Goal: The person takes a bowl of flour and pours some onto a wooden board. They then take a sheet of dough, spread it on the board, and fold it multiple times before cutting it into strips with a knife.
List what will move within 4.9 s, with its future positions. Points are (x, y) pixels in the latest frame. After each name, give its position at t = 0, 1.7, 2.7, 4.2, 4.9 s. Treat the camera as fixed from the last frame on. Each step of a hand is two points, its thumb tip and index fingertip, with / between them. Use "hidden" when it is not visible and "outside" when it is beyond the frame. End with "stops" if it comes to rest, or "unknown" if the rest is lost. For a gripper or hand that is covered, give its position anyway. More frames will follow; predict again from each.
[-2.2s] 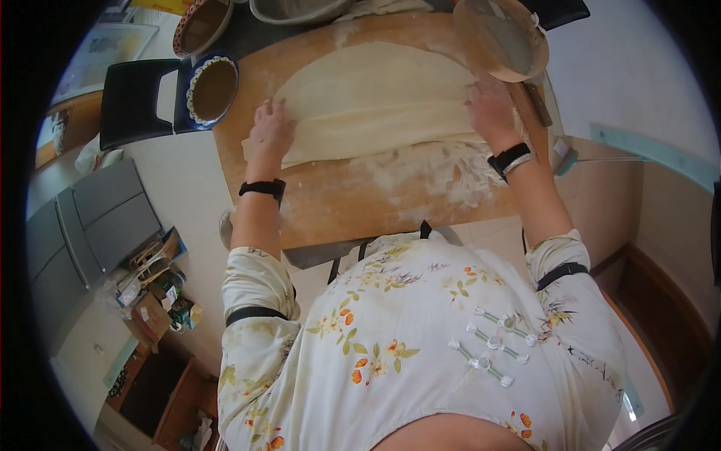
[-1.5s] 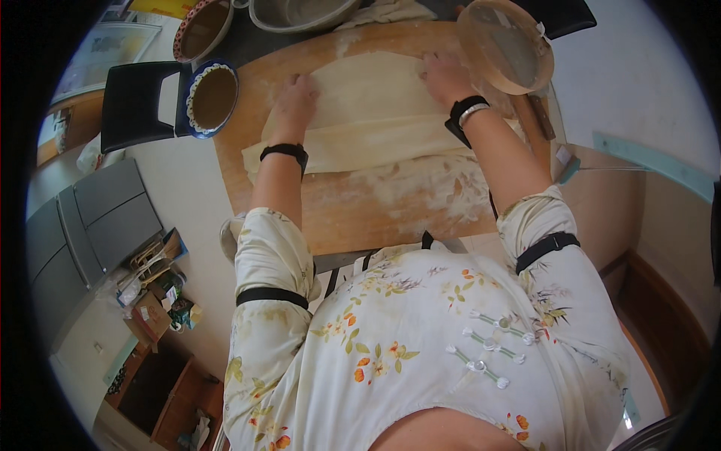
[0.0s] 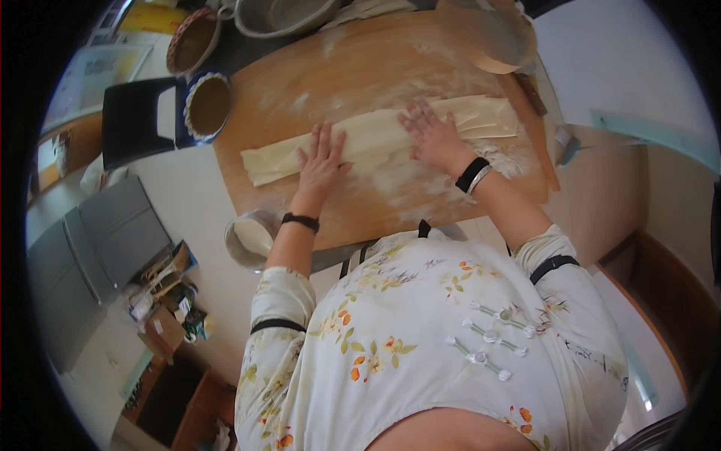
pale dough sheet: (377, 133) (399, 147) (415, 135) stops
steel kitchen cleaver: (524, 82) (573, 125) (503, 171) (500, 161) (503, 154)
left hand: (346, 165)/(341, 134) (405, 144)/(412, 119) (479, 155)/(487, 148) (478, 154)/(484, 144) (477, 153)/(483, 144)
right hand: (410, 147)/(403, 115) (594, 167)/(596, 165) (494, 213)/(501, 203) (493, 196)/(496, 193) (497, 189)/(497, 190)

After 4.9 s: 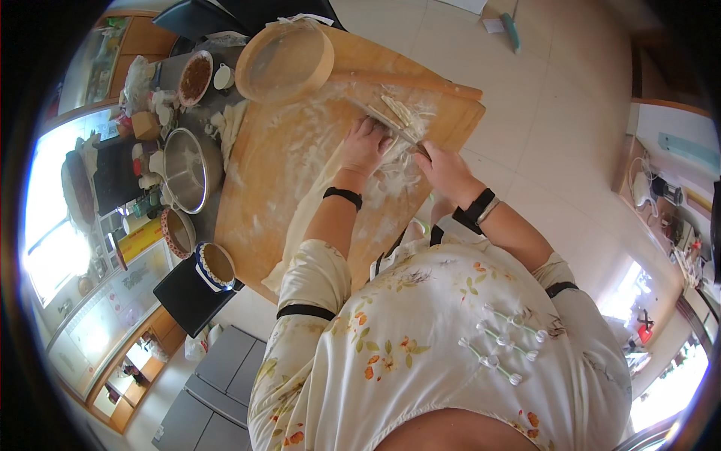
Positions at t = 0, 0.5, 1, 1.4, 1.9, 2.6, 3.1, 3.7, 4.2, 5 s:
steel kitchen cleaver: (392, 126) (398, 135) (396, 137) (398, 133) (390, 127) (395, 135) (388, 130) (387, 135) (384, 142) (386, 143)
left hand: (388, 139)/(385, 128) (387, 141)/(386, 130) (384, 143)/(382, 133) (383, 144)/(380, 133) (382, 143)/(381, 132) (378, 142)/(378, 133) (379, 142)/(378, 133) (376, 144)/(375, 135) (374, 146)/(373, 138) (371, 147)/(369, 136)
right hand: (418, 155)/(426, 152) (426, 166)/(434, 162) (424, 167)/(434, 165) (421, 162)/(429, 158) (416, 159)/(425, 156) (420, 162)/(428, 160) (413, 163)/(422, 160) (411, 166)/(420, 164) (408, 170)/(416, 166) (411, 173)/(419, 170)

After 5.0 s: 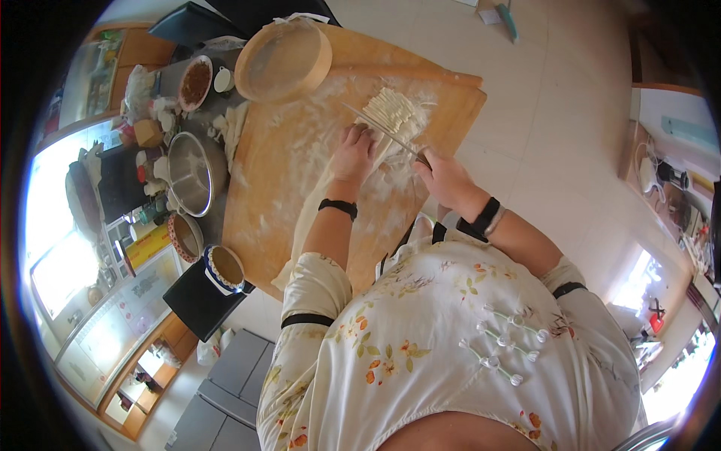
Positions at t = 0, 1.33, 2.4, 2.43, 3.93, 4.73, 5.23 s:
steel kitchen cleaver: (389, 134) (385, 141) (381, 143) (381, 144) (376, 145) (373, 145) (370, 147)
left hand: (374, 139)/(371, 129) (374, 142)/(371, 134) (371, 144)/(369, 137) (371, 145)/(369, 137) (368, 146)/(365, 139) stops
right hand: (416, 163)/(424, 160) (415, 171)/(424, 167) (409, 172)/(418, 170) (410, 173)/(418, 171) (404, 174)/(413, 171) (400, 176)/(410, 171) (396, 175)/(406, 169)

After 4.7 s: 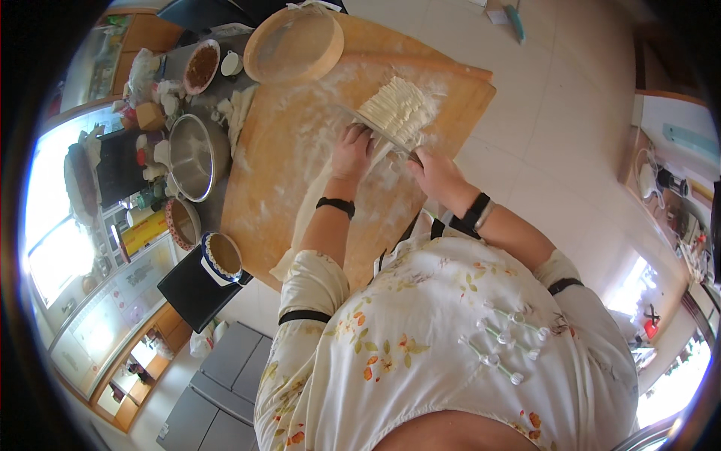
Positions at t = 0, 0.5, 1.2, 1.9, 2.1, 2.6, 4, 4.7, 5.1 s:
steel kitchen cleaver: (382, 133) (379, 135) (376, 133) (377, 137) (381, 143) (382, 145) (379, 146) (377, 147) (373, 148)
right hand: (408, 164)/(418, 160) (404, 164)/(414, 159) (403, 164)/(412, 159) (404, 165)/(413, 160) (407, 172)/(416, 166) (407, 173)/(415, 166) (407, 176)/(416, 172) (403, 176)/(412, 172) (400, 176)/(409, 171)

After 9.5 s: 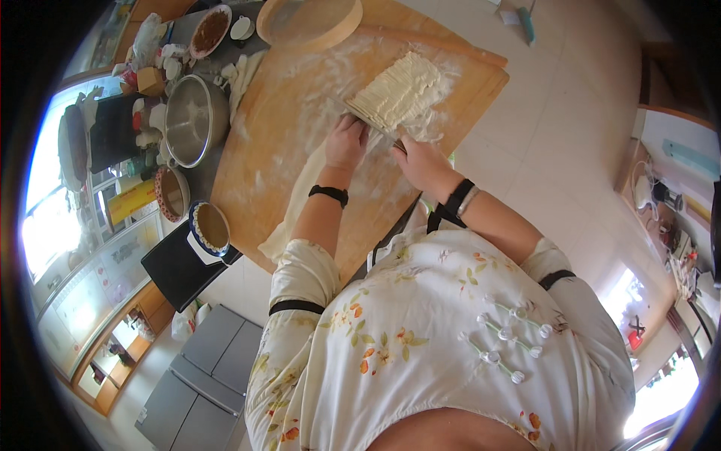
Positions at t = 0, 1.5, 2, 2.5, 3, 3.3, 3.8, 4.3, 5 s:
steel kitchen cleaver: (373, 124) (372, 129) (367, 122) (364, 126) (369, 133) (367, 129) (373, 142) (361, 132) (357, 131)
left hand: (367, 127)/(367, 121) (364, 129)/(362, 125) (363, 130)/(362, 125) (363, 131)/(362, 127) (363, 134)/(361, 131) (359, 134)/(358, 129) stops
right hand: (396, 151)/(406, 150) (397, 155)/(407, 152) (393, 152)/(404, 149) (389, 153)/(400, 150) (394, 160)/(405, 155) (393, 154)/(403, 150) (402, 171)/(413, 163) (387, 161)/(399, 157) (383, 160)/(397, 159)

